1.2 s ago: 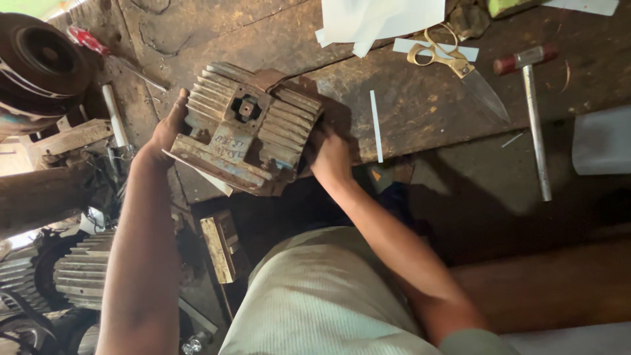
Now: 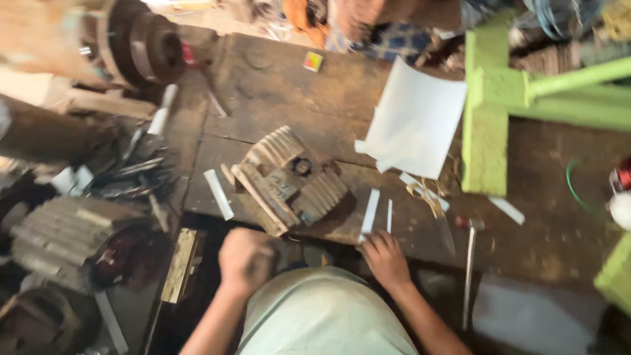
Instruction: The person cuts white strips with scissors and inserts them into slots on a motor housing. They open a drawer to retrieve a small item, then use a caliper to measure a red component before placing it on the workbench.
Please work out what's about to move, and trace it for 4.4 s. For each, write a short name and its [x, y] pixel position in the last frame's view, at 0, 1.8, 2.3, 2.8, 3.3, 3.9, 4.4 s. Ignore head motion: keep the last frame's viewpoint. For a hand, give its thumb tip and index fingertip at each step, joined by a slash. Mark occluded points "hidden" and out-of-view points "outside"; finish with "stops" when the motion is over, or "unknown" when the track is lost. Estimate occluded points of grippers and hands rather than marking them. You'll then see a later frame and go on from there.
red micrometer case: hidden outside outside outside [300, 209] [387, 197] [402, 201]
metal micrometer: hidden hidden hidden hidden hidden [370, 211] [431, 206]
left hand: [266, 243]/[269, 248] outside outside outside [307, 263]/[292, 252] [341, 186]/[364, 177] [383, 170]/[401, 168]

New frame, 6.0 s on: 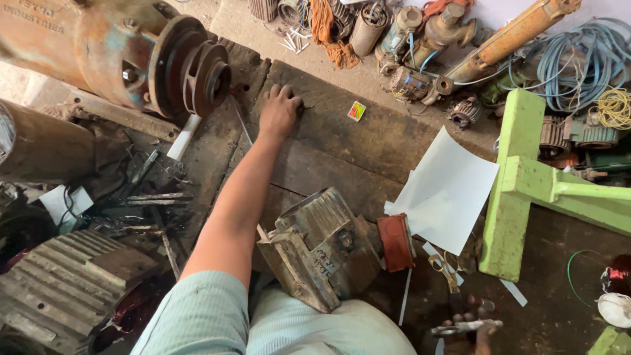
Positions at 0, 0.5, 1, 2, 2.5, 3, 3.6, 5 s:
metal micrometer: [466, 326] [456, 316] [438, 310] outside outside [471, 346] [457, 339] [441, 318]
thin curved wire piece: [302, 106] [339, 90] [440, 266] [455, 308] [462, 323] [461, 317] [440, 287] [405, 272]
left hand: [298, 103]/[301, 102] [334, 96]/[336, 90] [429, 251]/[421, 241] [451, 302]/[448, 290] [458, 317]/[459, 304] [460, 318]/[461, 301] [450, 306]/[446, 307] [408, 305]/[417, 293]
right hand: [493, 325]/[483, 307] [478, 316]/[473, 301] [447, 303]/[437, 291] outside/[447, 351] [457, 349]/[446, 340] [460, 336]/[446, 328] [442, 330]/[436, 325] [492, 343]/[481, 306]

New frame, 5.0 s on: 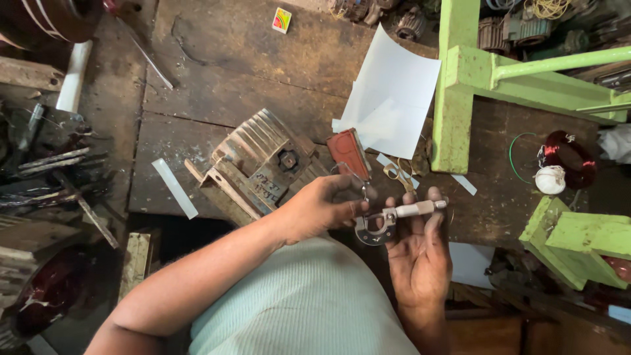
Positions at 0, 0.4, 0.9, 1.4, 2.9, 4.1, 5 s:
metal micrometer: [396, 215] [395, 213] [404, 217] [415, 220] [423, 227] [401, 217] [371, 213]
thin curved wire piece: [355, 179] [357, 177] [368, 176] [386, 180] [413, 211] [381, 192] [252, 43]
left hand: [362, 209]/[371, 197] [361, 201]/[367, 188] [372, 201]/[375, 188] [389, 207]/[385, 192] [406, 231]/[403, 226] [382, 241]/[375, 221] [249, 77]/[248, 73]
right hand: [443, 223]/[431, 195] [441, 221]/[435, 190] [451, 228]/[452, 194] [462, 233]/[463, 199] [468, 229]/[450, 208] [443, 216]/[426, 200] [401, 204]/[389, 189]

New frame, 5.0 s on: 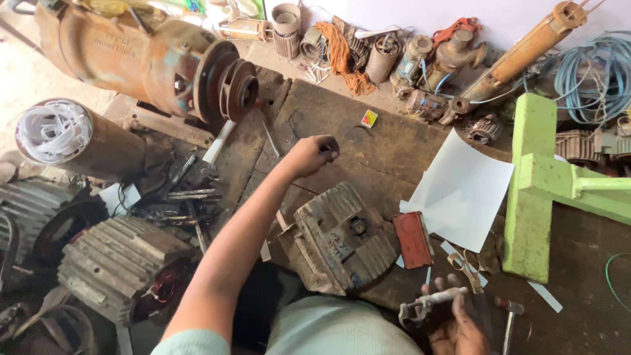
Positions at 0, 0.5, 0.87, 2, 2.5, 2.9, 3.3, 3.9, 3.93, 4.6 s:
metal micrometer: [430, 302] [444, 336] [442, 327] [435, 306] [433, 311] [425, 311] [433, 308] [463, 316] [463, 315] [439, 312]
thin curved wire piece: [345, 133] [341, 113] stops
bent sleeved wire piece: [293, 128] [293, 128] [291, 125] [402, 225] [403, 230] [390, 227] [390, 228] [388, 203] [392, 206] [416, 234]
left hand: [336, 156]/[336, 154] [297, 133]/[286, 131] [293, 131]/[281, 129] [416, 266]/[413, 269] [416, 264]/[413, 271] [401, 247]/[403, 262] [405, 251]/[404, 268] [392, 217]/[398, 232] [397, 220]/[402, 236] [425, 263]/[424, 272]
right hand: [465, 299]/[453, 281] [485, 335]/[474, 317] [480, 327]/[468, 310] [414, 291]/[412, 286] [417, 292]/[414, 290] [404, 295]/[404, 298] [419, 287]/[412, 283] [432, 307]/[434, 297] [431, 307]/[432, 298] [418, 296]/[416, 295]

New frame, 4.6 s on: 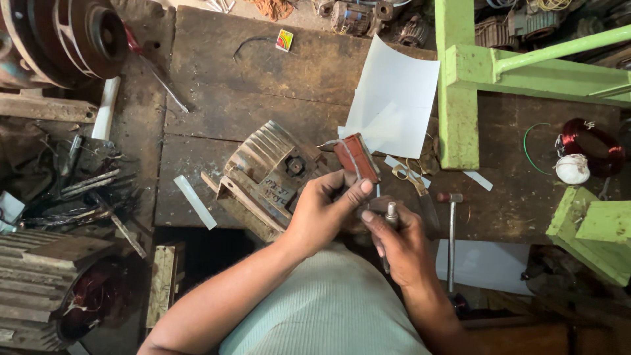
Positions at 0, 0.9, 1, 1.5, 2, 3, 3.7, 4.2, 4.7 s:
red micrometer case: [356, 159] [356, 159] [356, 159] [356, 159] [356, 159] [356, 159] [356, 159] [356, 159] [340, 153]
metal micrometer: [389, 225] [383, 216] [382, 208] [381, 204] [409, 204] [450, 197] [427, 196] [404, 184] [365, 149]
bent sleeved wire piece: [350, 158] [328, 163] [329, 162] [330, 163] [343, 163] [371, 160] [339, 115] hidden hidden
left hand: [366, 184]/[368, 193] [357, 188]/[355, 180] [358, 190]/[356, 183] [361, 190]/[360, 180] [374, 192]/[370, 183] [406, 213]/[397, 197] [346, 139]/[342, 139] [319, 177]/[314, 162] [356, 163]/[339, 158]
right hand: [368, 217]/[366, 216] [418, 201]/[404, 179] [423, 200]/[415, 173] [435, 204]/[431, 173] [460, 202]/[441, 173] [462, 183]/[453, 173] [439, 178]/[429, 165] [414, 175]/[408, 161] [363, 146]/[372, 143]

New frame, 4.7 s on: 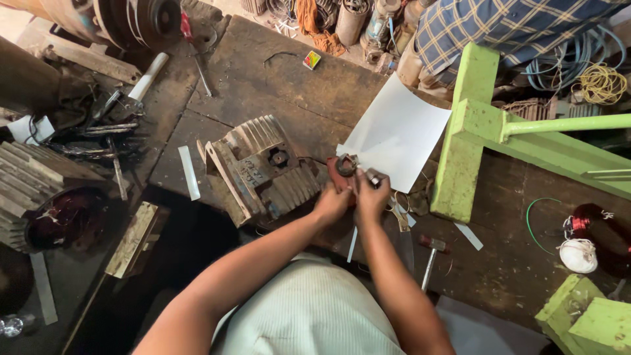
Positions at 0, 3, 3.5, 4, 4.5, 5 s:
red micrometer case: [339, 175] [182, 110] [184, 126] stops
metal micrometer: [357, 171] hidden [172, 119] stops
white paper strip: [338, 193] [338, 193] [338, 193] [344, 196] [353, 276] [378, 299]
left hand: [351, 187]/[339, 180] [188, 138]/[174, 107] [194, 180]/[193, 168] [298, 259]/[303, 250] [347, 259]/[345, 248] [360, 263]/[362, 254]

